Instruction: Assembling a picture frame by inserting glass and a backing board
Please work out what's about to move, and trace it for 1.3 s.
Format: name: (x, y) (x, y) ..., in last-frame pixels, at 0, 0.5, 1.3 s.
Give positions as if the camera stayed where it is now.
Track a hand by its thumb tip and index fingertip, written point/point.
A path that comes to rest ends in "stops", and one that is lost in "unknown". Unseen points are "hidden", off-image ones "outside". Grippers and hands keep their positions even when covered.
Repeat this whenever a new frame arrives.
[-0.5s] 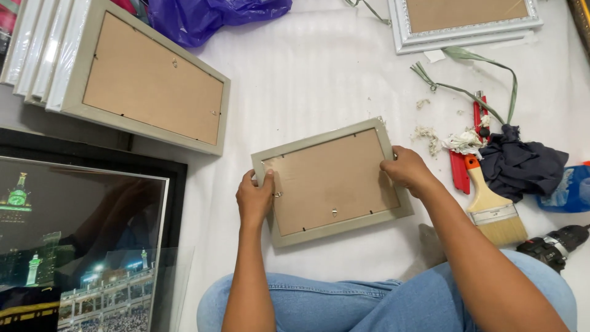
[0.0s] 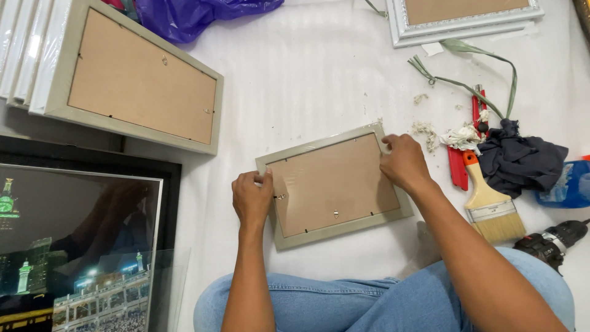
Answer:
left hand: (270, 173)/(266, 184) (272, 173)/(289, 154) (255, 173)/(240, 167)
right hand: (388, 157)/(385, 143) (335, 215)/(328, 178) (465, 158)/(477, 161)

